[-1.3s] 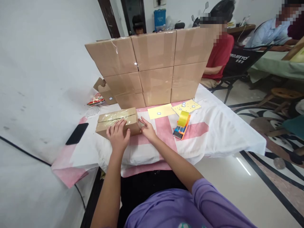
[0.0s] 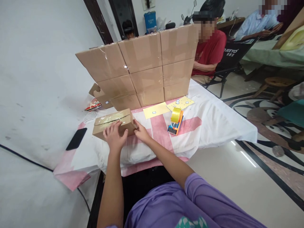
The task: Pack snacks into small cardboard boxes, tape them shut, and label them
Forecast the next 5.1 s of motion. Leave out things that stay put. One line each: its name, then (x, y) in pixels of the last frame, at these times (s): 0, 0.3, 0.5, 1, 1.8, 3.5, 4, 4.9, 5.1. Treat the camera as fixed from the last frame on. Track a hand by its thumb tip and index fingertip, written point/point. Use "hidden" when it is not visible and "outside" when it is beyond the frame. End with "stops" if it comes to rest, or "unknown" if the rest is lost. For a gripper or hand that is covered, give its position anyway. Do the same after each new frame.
small cardboard box: (114, 125) (114, 125) (113, 124) (115, 125) (111, 131) (203, 85) stops
small cardboard box with torn flap: (101, 97) (101, 97) (101, 97) (101, 97) (101, 97) (101, 97) (99, 95) (121, 131) (129, 124)
left hand: (126, 129)/(122, 123) (126, 130)/(122, 123) (125, 129)/(122, 123) (125, 129)/(122, 123) (118, 142)/(117, 134) (101, 111)/(96, 106) (99, 87)/(98, 89) (95, 134)/(93, 138) (108, 130)/(106, 132)
right hand: (134, 130)/(133, 118) (134, 130)/(134, 118) (135, 129)/(134, 119) (138, 127)/(141, 116) (127, 141)/(123, 118) (193, 126)/(196, 124) unknown

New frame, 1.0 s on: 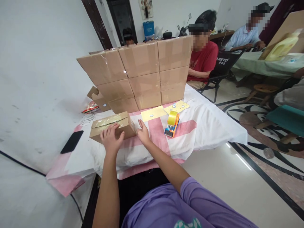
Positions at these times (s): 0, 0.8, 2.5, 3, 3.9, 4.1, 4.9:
small cardboard box: (113, 127) (109, 133) (197, 90) stops
small cardboard box with torn flap: (99, 99) (99, 99) (99, 99) (97, 97) (119, 134) (127, 126) (128, 126)
left hand: (123, 131)/(119, 125) (116, 145)/(114, 136) (99, 113)/(94, 109) (97, 90)/(97, 92) (92, 137)/(90, 140) (105, 132)/(104, 134) (108, 132)/(107, 133)
right hand: (135, 129)/(138, 118) (125, 144)/(121, 120) (189, 129)/(192, 126) unknown

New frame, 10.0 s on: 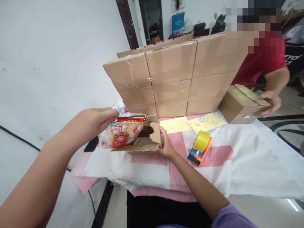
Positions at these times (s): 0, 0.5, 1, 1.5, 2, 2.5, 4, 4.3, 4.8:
red snack bag: hidden hidden (136, 137) (143, 133) (136, 133) hidden hidden hidden hidden
right hand: (153, 148)/(159, 127) (144, 151)/(144, 131) (158, 138)/(162, 132) (161, 136)/(162, 125) (156, 138)/(149, 132) (152, 140)/(150, 133) (159, 139)/(164, 128) (159, 139)/(161, 130) (160, 139)/(160, 131)

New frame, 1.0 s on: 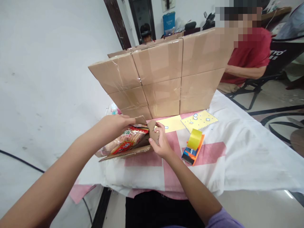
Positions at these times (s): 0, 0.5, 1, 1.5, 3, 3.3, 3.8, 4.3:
small cardboard box with torn flap: (132, 143) (132, 140) (130, 141) (126, 138) (134, 144) (132, 143) stops
red snack bag: (124, 140) (134, 136) (127, 136) hidden hidden hidden hidden hidden
left hand: (128, 125)/(129, 127) (133, 133)/(132, 132) (114, 142)/(116, 136) (116, 135)/(98, 127) (120, 137)/(128, 130) (123, 140)/(130, 130) (125, 140)/(132, 132) (132, 138)/(135, 137)
right hand: (150, 139)/(154, 133) (153, 137)/(154, 126) (147, 139)/(141, 134) (145, 142)/(142, 135) (153, 140)/(156, 128) (153, 140)/(154, 131) stops

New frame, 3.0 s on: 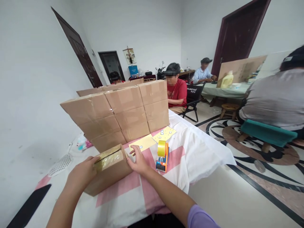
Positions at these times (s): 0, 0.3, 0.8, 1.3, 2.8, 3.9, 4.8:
orange and blue tape dispenser: (162, 156) (162, 156) (162, 156) (162, 156) (162, 156) (150, 170) (158, 171)
small cardboard box with torn flap: (108, 169) (105, 169) (107, 169) (104, 170) (103, 169) (101, 174) (101, 174)
left hand: (91, 167)/(100, 158) (95, 170)/(103, 156) (98, 168)/(105, 159) (106, 163)/(108, 163) (124, 157)/(116, 150) (145, 175)/(148, 177) (155, 198)/(157, 207)
right hand: (128, 159)/(129, 147) (128, 160)/(128, 150) (128, 159)/(127, 152) (129, 160)/(128, 153) (129, 159)/(129, 152) (149, 165)/(149, 166) (167, 158)/(163, 162)

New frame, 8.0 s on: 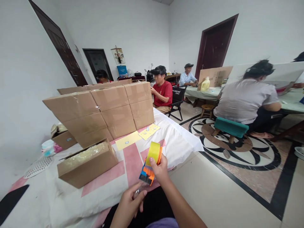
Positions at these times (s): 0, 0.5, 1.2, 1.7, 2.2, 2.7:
orange and blue tape dispenser: (151, 163) (161, 163) (149, 145) (149, 141) stops
strip of clear tape: (140, 187) (125, 199) (101, 174) (105, 158) (94, 143) (97, 148)
left hand: (146, 188)/(146, 185) (127, 187)/(128, 191) (107, 176)/(103, 172) (99, 178)/(98, 178) (101, 159)/(97, 148) (101, 160)/(100, 150)
right hand: (149, 157)/(149, 159) (164, 145)/(159, 149) (142, 143)/(146, 139) (106, 158)/(106, 160) (95, 141)/(99, 143) (99, 148)/(101, 142)

